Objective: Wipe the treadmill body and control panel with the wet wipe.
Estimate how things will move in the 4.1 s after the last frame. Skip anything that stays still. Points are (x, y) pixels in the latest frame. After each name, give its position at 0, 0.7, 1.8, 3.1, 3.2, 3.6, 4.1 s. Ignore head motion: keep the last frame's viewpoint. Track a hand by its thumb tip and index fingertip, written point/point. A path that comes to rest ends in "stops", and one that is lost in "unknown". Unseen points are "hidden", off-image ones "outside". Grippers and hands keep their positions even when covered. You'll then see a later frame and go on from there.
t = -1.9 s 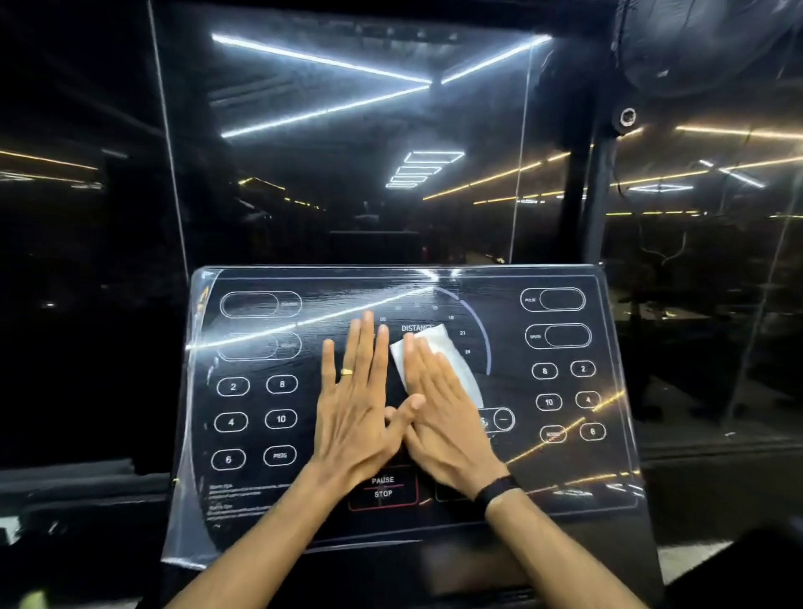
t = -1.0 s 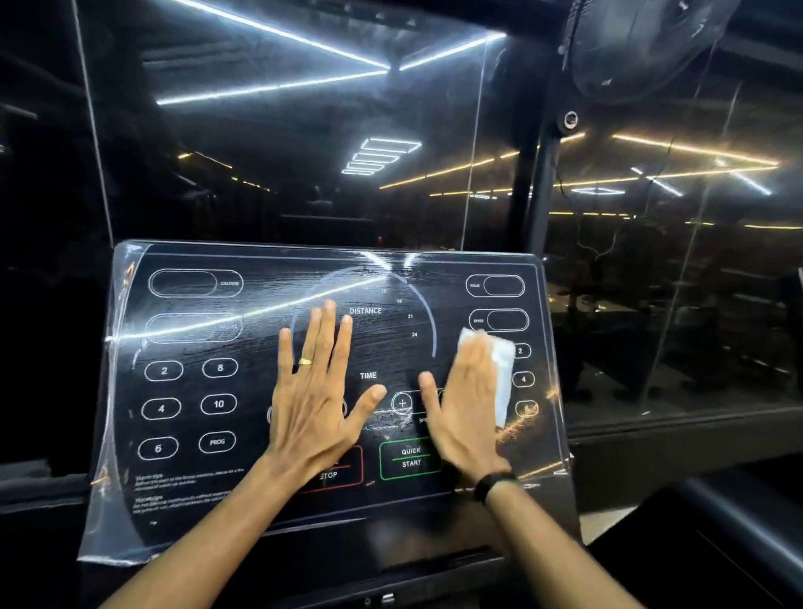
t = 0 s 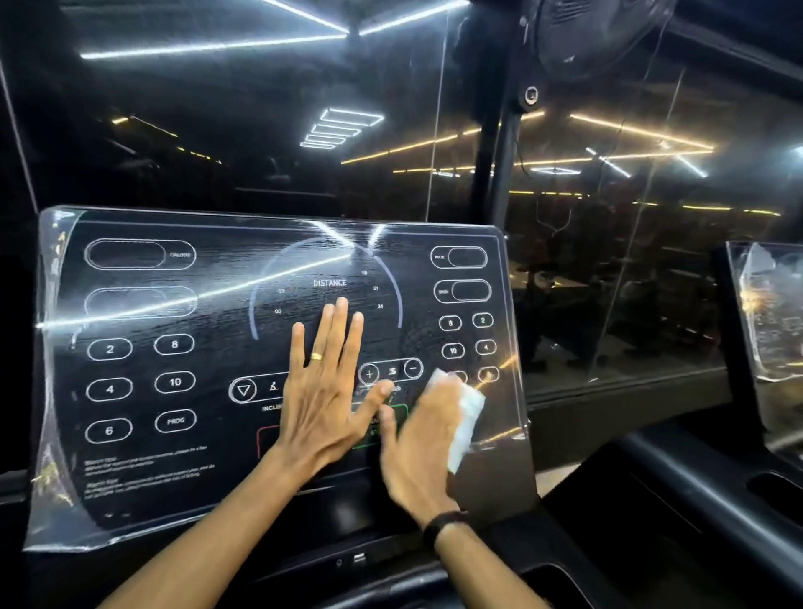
white wet wipe: (454, 416) (400, 374) (388, 343) (138, 464) (153, 504) (112, 377) (116, 329)
left hand: (388, 375)/(356, 313) (346, 355)/(307, 303) (125, 402)/(47, 363) outside/(50, 437) outside/(45, 439) outside/(51, 439) outside/(62, 463)
right hand: (389, 403)/(444, 377) (346, 384)/(388, 339) (323, 342)/(372, 309) (76, 574)/(84, 468) outside/(94, 518) (71, 482)/(66, 382) (74, 426)/(61, 327)

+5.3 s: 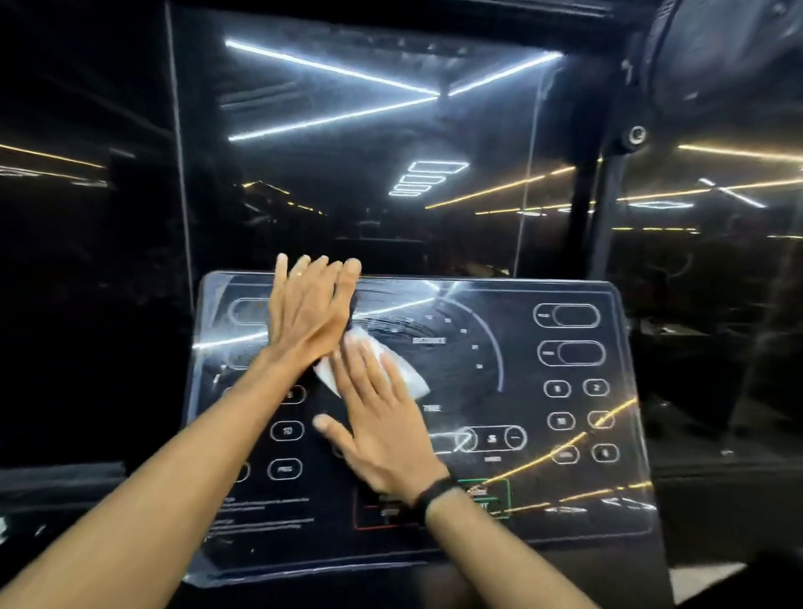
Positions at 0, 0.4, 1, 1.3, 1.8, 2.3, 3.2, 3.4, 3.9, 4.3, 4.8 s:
white wet wipe: (370, 368) (529, 418) (567, 399) (609, 329) (588, 552) (551, 564) outside (318, 587) (585, 571) (650, 587) outside
left hand: (350, 262)/(336, 278) (405, 283)/(383, 275) (504, 297)/(456, 293) (493, 303)/(452, 267) (425, 486)/(386, 417) (344, 526)/(322, 459) (132, 590)/(125, 534) (197, 571)/(169, 518) (356, 548)/(318, 487) (358, 559)/(322, 497) (357, 562)/(321, 498)
right hand: (315, 415)/(342, 349) (468, 412)/(526, 391) (502, 405)/(549, 367) (563, 320)/(588, 308) (532, 556)/(579, 508) (564, 589)/(553, 580) outside (315, 591)/(323, 575) (578, 571)/(597, 580) (656, 598)/(660, 608) outside

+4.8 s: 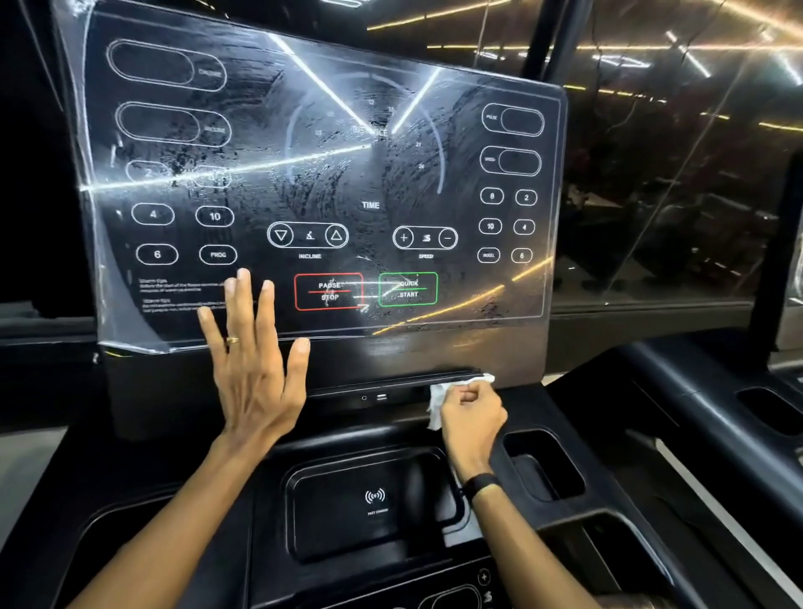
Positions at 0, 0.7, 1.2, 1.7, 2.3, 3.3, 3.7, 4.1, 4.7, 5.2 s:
white wet wipe: (453, 397) (263, 429) (143, 436) (271, 433) (372, 432) (421, 344) (378, 333) (345, 381) (435, 444) (400, 416)
left hand: (299, 328)/(260, 279) (125, 367)/(68, 318) (71, 432)/(54, 387) (159, 448)/(157, 430) (363, 455)/(374, 431) (418, 325)/(421, 343) (362, 319)/(355, 339) (320, 382)/(323, 347) (334, 464)/(328, 483) (289, 449)/(288, 459)
right hand: (461, 393)/(456, 401) (270, 416)/(268, 423) (117, 439)/(149, 444) (271, 445)/(276, 456) (372, 445)/(381, 446) (432, 345)/(426, 348) (397, 325)/(398, 332) (360, 385)/(366, 357) (443, 444)/(444, 445) (398, 408)/(401, 414)

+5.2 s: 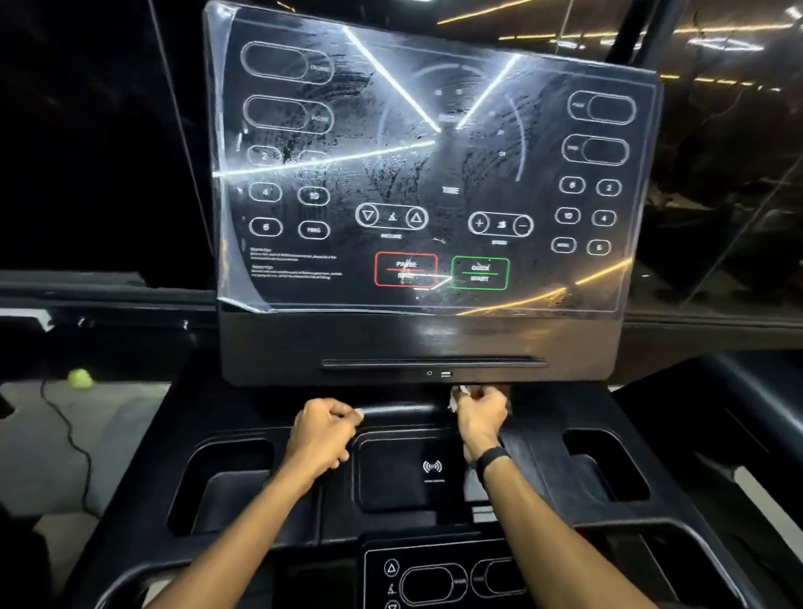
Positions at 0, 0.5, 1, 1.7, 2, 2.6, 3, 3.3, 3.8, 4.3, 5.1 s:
white wet wipe: (459, 397) (306, 398) (461, 403) (442, 411) (349, 422) (460, 420) (366, 433) (425, 445) (491, 475) (364, 504) (493, 431)
left hand: (358, 411)/(357, 420) (303, 408)/(307, 416) (358, 403)/(359, 412) (347, 406)/(353, 423) (314, 399)/(331, 423) (314, 399)/(328, 417) (296, 391)/(313, 408) (313, 397)/(328, 416) (330, 394)/(346, 415) (354, 396)/(369, 416) (455, 420)/(458, 426)
right hand: (457, 390)/(460, 395) (309, 409)/(307, 403) (479, 410)/(468, 408) (381, 416)/(439, 401) (326, 465)/(332, 423) (402, 430)/(459, 412) (352, 470)/(365, 432) (364, 469)/(407, 463) (485, 480)/(508, 498) (371, 495)/(357, 502) (501, 436)/(497, 420)

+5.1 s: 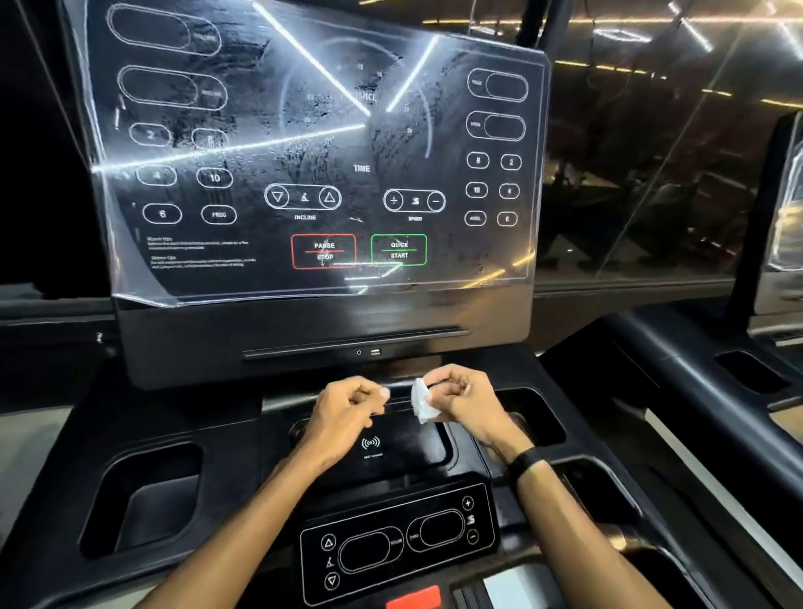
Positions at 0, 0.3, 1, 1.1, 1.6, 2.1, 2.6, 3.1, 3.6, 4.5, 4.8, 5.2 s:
white wet wipe: (424, 401) (395, 379) (414, 290) (403, 287) (379, 337) (674, 517) hidden hidden hidden hidden outside outside
left hand: (385, 394)/(389, 400) (411, 370)/(405, 369) (410, 291)/(410, 292) (394, 284)/(392, 287) (367, 315)/(369, 315) (653, 481)/(667, 491) unknown
right hand: (431, 404)/(426, 390) (405, 376)/(404, 364) (422, 289)/(428, 290) (416, 284)/(424, 287) (397, 313)/(407, 347) (705, 496)/(722, 543) unknown

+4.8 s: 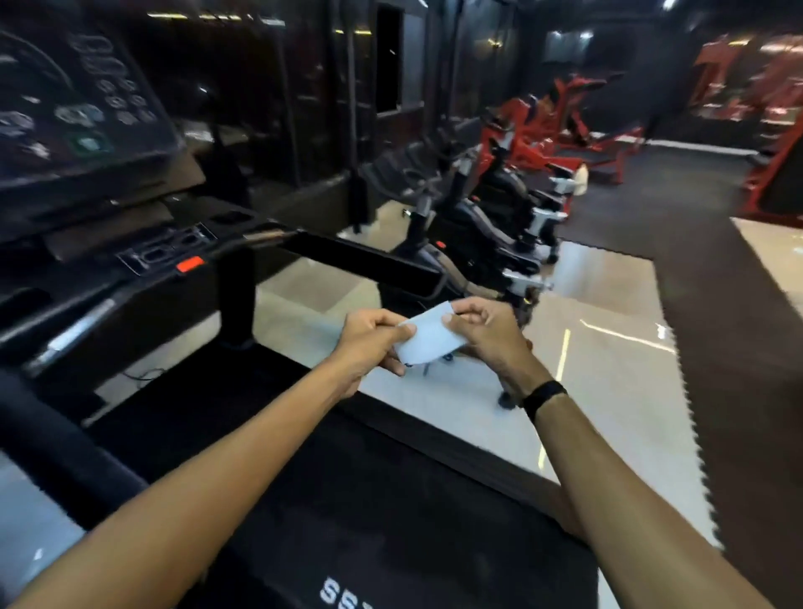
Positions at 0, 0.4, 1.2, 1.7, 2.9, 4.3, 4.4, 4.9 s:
white wet wipe: (429, 334) (299, 236) (73, 122) outside outside outside outside outside
left hand: (413, 330)/(411, 336) (282, 227)/(285, 231) (37, 102)/(46, 110) outside outside outside outside outside
right hand: (447, 322)/(444, 319) (306, 225)/(302, 225) (80, 111)/(66, 109) outside outside outside outside outside

